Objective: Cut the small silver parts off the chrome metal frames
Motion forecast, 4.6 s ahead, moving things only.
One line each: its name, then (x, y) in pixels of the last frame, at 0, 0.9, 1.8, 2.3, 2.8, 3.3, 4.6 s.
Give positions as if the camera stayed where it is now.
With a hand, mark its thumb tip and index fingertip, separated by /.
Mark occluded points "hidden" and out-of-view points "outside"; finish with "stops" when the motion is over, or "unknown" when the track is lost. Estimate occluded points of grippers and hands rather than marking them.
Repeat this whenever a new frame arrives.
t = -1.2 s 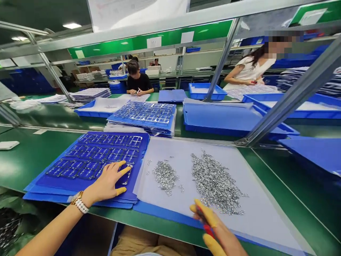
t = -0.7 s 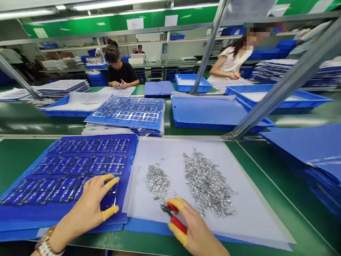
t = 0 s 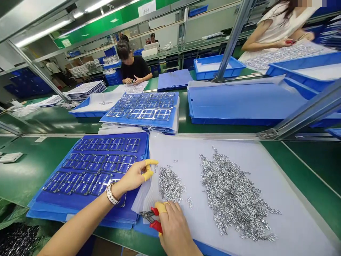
red-handled cutting pliers: (152, 218) (155, 244) outside outside outside outside (171, 248)
white foam sheet: (224, 192) (220, 197) (220, 197) (220, 197) (220, 197) (228, 199) (215, 188)
left hand: (153, 172)/(158, 163) (137, 170)/(143, 165) (188, 193)/(203, 195) (188, 206)/(205, 210) (168, 181)/(171, 171) (177, 175)/(175, 174) (154, 218)/(171, 209)
right hand: (167, 223)/(156, 209) outside/(157, 233) outside/(166, 244) outside/(161, 251) outside/(157, 251) outside/(158, 243) outside/(164, 225)

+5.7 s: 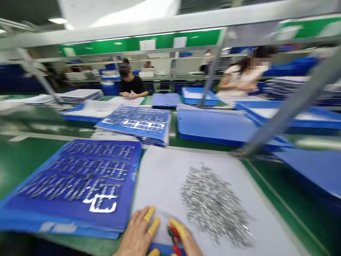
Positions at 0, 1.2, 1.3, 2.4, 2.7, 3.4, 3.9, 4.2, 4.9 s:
red-handled cutting pliers: (174, 238) (163, 200) (163, 198) (149, 185) (159, 190) (157, 190) (158, 190) (161, 182) (159, 181)
chrome metal frame: (105, 199) (138, 174) (141, 174) (145, 177) (146, 177) (146, 178) stops
left hand: (157, 246)/(160, 221) (128, 158)/(143, 154) (132, 157)/(146, 155) (141, 160)/(153, 160) (140, 160)/(153, 160) (141, 160)/(155, 162) (141, 162)/(156, 165) (142, 163)/(158, 168) (142, 163)/(157, 168)

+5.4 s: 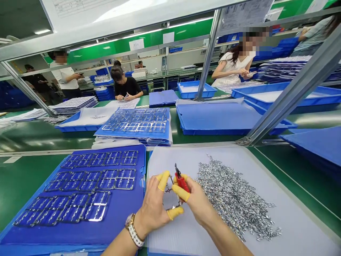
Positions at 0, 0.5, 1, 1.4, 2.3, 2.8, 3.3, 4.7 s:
red-handled cutting pliers: (181, 182) (150, 210) (164, 194) (163, 195) (169, 186) (176, 189) (175, 194) (183, 245)
chrome metal frame: (172, 193) (158, 185) (155, 188) (154, 188) (158, 190) (159, 190) (158, 191) (187, 218)
left hand: (180, 209)/(167, 172) (148, 171)/(154, 164) (153, 173)/(158, 168) (154, 174)/(158, 168) (155, 176)/(162, 170) (155, 175)/(163, 170) (155, 176)/(163, 171) (131, 188)/(139, 168)
right hand: (174, 183)/(175, 181) (161, 204)/(151, 195) (167, 195)/(165, 186) (166, 196)/(165, 189) (170, 188)/(171, 180) (178, 191)/(179, 185) (178, 194)/(178, 189) (196, 248)/(183, 234)

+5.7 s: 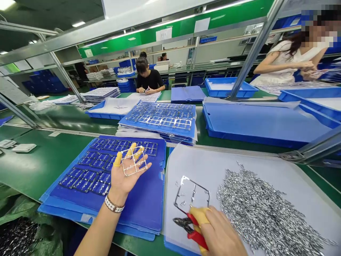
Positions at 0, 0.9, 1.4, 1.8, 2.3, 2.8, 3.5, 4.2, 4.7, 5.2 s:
red-handled cutting pliers: (191, 228) (191, 236) (201, 235) (206, 208) (193, 204) (193, 203) (193, 203) (194, 193) (199, 196) (204, 197)
chrome metal frame: (192, 197) hidden hidden (153, 180) stops
chrome metal frame: (134, 161) (168, 176) (174, 178) (188, 185) (188, 188) (188, 188) (187, 189) (188, 191) (189, 192) (191, 194)
left hand: (121, 151)/(135, 143) (156, 159)/(172, 157) (162, 161)/(176, 158) (177, 163)/(192, 166) (178, 164)/(195, 170) (179, 164)/(194, 170) (179, 165)/(193, 170) (179, 167)/(194, 173) (180, 168)/(195, 174) (181, 169)/(198, 179)
right hand: (204, 228)/(188, 211) (202, 243)/(192, 230) (213, 242)/(202, 225) (212, 211)/(207, 195) (198, 204)/(194, 188) (199, 203)/(194, 188) (203, 204)/(196, 189) (200, 191)/(197, 185) (204, 194)/(202, 186) (210, 197)/(206, 189)

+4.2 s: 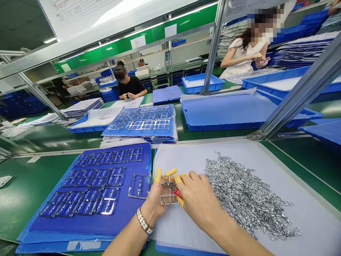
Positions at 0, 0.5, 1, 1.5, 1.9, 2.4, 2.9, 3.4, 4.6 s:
red-handled cutting pliers: (176, 190) (180, 192) (185, 192) (188, 197) (184, 203) (190, 200) (185, 188) (165, 210) (180, 186)
chrome metal frame: (169, 190) (169, 191) (171, 192) (169, 190) (169, 190) (168, 189) (170, 183) (166, 183) (168, 190)
left hand: (160, 168)/(175, 170) (161, 168)/(176, 171) (162, 169)/(179, 176) (160, 168)/(178, 174) (161, 169)/(179, 175) (158, 169)/(175, 171) (169, 181)/(160, 161) (155, 168)/(167, 167) (166, 174)/(172, 170)
right hand: (181, 187)/(177, 182) (184, 189)/(181, 181) (191, 190)/(186, 184) (194, 196)/(188, 185) (191, 202)/(187, 195) (193, 202)/(190, 193) (183, 188)/(178, 180) (170, 205)/(165, 189) (183, 186)/(183, 182)

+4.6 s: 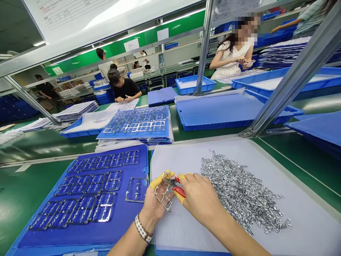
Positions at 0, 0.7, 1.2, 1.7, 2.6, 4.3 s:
red-handled cutting pliers: (177, 187) (178, 187) (177, 187) (183, 194) (176, 201) (206, 204)
chrome metal frame: (165, 191) (165, 191) (165, 190) (164, 190) (163, 188) (171, 185)
left hand: (163, 175)/(169, 171) (163, 176)/(169, 171) (163, 176)/(169, 172) (160, 176)/(167, 170) (157, 175)/(163, 170) (164, 168)/(167, 162)
right hand: (180, 187)/(181, 182) (180, 188)/(181, 183) (181, 187)/(181, 183) (185, 194)/(186, 189) (179, 203)/(178, 192) (206, 206)/(201, 188)

